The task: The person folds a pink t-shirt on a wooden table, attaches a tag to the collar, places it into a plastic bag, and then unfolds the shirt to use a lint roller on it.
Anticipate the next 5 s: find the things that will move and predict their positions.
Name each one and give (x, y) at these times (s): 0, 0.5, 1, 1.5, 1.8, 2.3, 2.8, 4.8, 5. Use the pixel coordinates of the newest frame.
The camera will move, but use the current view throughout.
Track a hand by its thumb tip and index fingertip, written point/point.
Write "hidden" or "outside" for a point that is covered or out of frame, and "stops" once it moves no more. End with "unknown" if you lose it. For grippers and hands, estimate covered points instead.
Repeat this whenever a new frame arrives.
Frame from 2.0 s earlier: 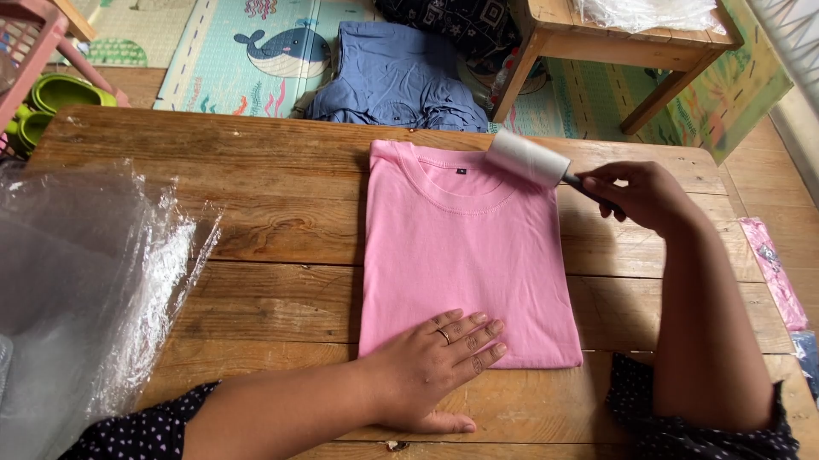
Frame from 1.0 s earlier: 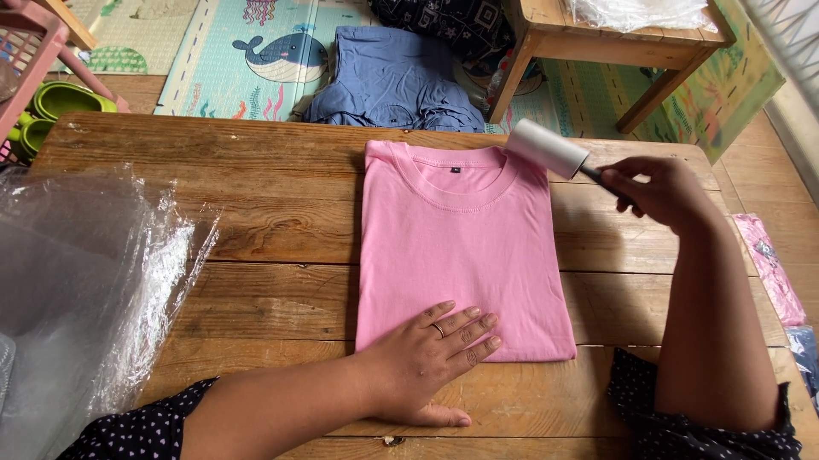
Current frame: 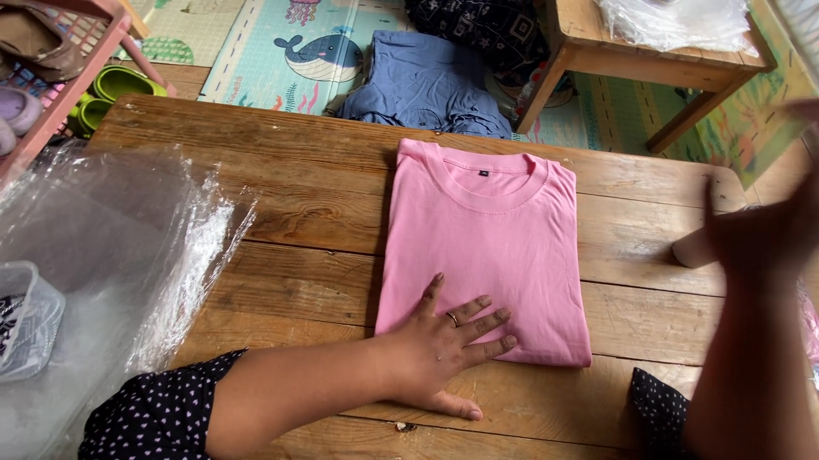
thin black tag string: hidden hidden hidden hidden outside (206, 324) (421, 326) (487, 297) (490, 297)
left hand: (478, 422)/(514, 342) (457, 438)/(485, 368) (149, 330)/(150, 253) outside outside (85, 341)/(67, 331) (430, 386)/(431, 354) unknown
right hand: (648, 187)/(687, 130) (471, 280)/(464, 213) (469, 291)/(459, 222) (474, 288)/(463, 222) (474, 286)/(462, 222) (467, 286)/(458, 232) (447, 350)/(435, 341) (477, 273)/(473, 258) (480, 269)/(475, 259)

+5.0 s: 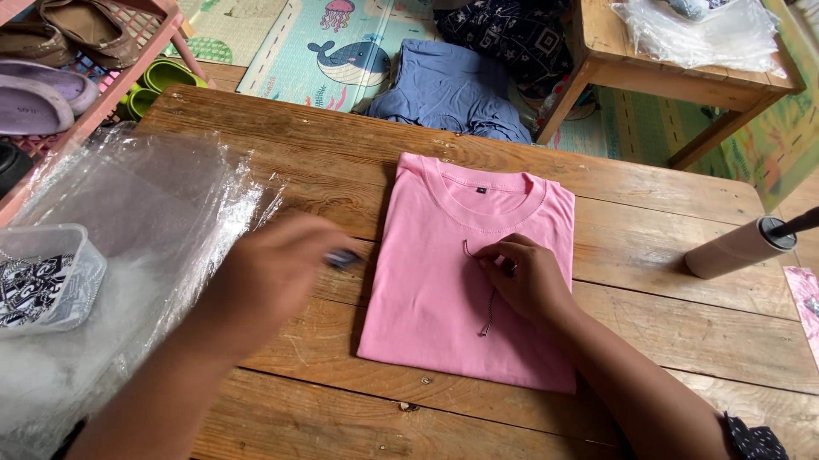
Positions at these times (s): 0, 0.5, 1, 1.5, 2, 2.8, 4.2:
folded pink t-shirt: (470, 275) (468, 272) (442, 310) stops
thin black tag string: (491, 294) (487, 304) (481, 262) (467, 263) stops
black hang tag with G logo: (340, 258) (398, 338) stops
left hand: (312, 257)/(345, 247) (452, 221)/(458, 206) (421, 280)/(431, 238) (443, 229)/(448, 224) (444, 223)/(446, 222) (442, 224)/(443, 221) (436, 229)/(446, 220)
right hand: (484, 266)/(479, 256) (468, 254)/(474, 240) (485, 221)/(484, 216) (466, 232)/(468, 208) (470, 233)/(473, 226) (468, 233)/(467, 223) (462, 233)/(462, 224)

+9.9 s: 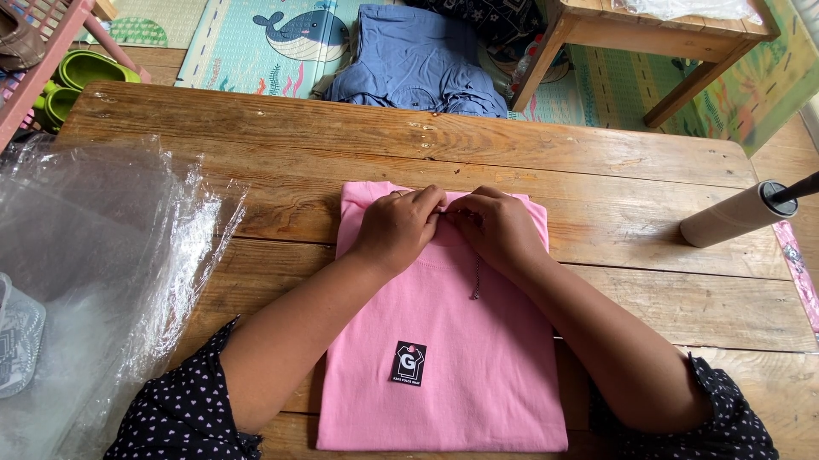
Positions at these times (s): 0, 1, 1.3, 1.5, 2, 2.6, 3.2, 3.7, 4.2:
thin black tag string: (476, 258) (432, 208) (457, 217) (457, 221) (476, 236) (456, 216) (450, 204) (445, 206) (445, 209)
black hang tag with G logo: (408, 363) (408, 363) (408, 363) (415, 353) (448, 227) (426, 211) (440, 217) (442, 225) (440, 225)
left hand: (433, 217)/(437, 208) (401, 203)/(408, 205) (405, 199)/(410, 201) (403, 200)/(411, 198) (442, 225)/(451, 216) (420, 205)/(430, 186) (436, 209)/(437, 196) (437, 217)/(434, 196) (437, 215)/(432, 198)
right hand: (458, 218)/(449, 210) (458, 222)/(453, 211) (410, 380)/(380, 328) (406, 369)/(386, 355) (462, 226)/(460, 200) (485, 231)/(471, 225) (455, 211)/(452, 204) stops

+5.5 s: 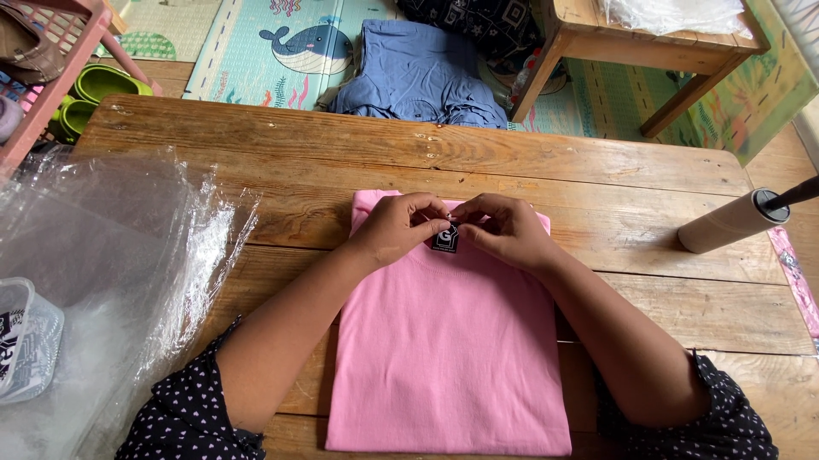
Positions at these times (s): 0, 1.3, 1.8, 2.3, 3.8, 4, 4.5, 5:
thin black tag string: (452, 220) (448, 221) (435, 217) (432, 223) (441, 216) (453, 215) stops
left hand: (448, 222)/(448, 214) (442, 240)/(439, 222) (429, 208)/(431, 202) (433, 231)/(440, 218) (424, 199)/(413, 205) (443, 202)/(427, 215) (444, 199)/(439, 215) (454, 211)/(449, 218)
right hand: (456, 225)/(452, 213) (460, 230)/(454, 222) (453, 234)/(446, 224) (451, 236)/(443, 233) (472, 209)/(465, 205) (469, 206)/(464, 204) (480, 196)/(475, 194) (465, 215)/(465, 203)

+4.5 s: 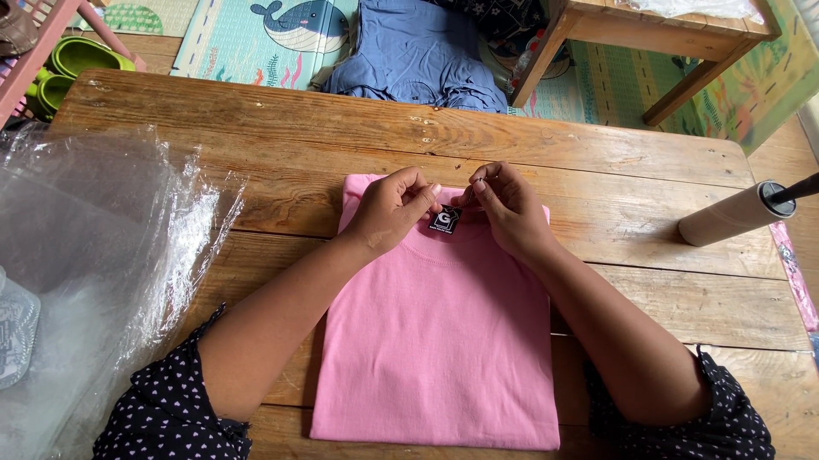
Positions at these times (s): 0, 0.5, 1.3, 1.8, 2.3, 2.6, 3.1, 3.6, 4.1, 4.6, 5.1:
left hand: (437, 185)/(432, 202) (447, 198)/(442, 205) (438, 188)/(444, 180) (446, 210)/(456, 202) (443, 196)/(451, 196) (444, 200)/(451, 190) (448, 212)/(450, 205) (448, 209)/(453, 197) (441, 204)/(442, 196) (444, 201)/(445, 189) (445, 200)/(447, 197)
right hand: (475, 184)/(470, 181) (459, 202)/(459, 190) (448, 207)/(447, 199) (451, 208)/(460, 195) (442, 222)/(446, 212) (447, 217)/(449, 205) (451, 212)/(454, 202) (445, 217)/(453, 196) (453, 209)/(460, 200) (449, 205)/(452, 191) (450, 206)/(452, 196)

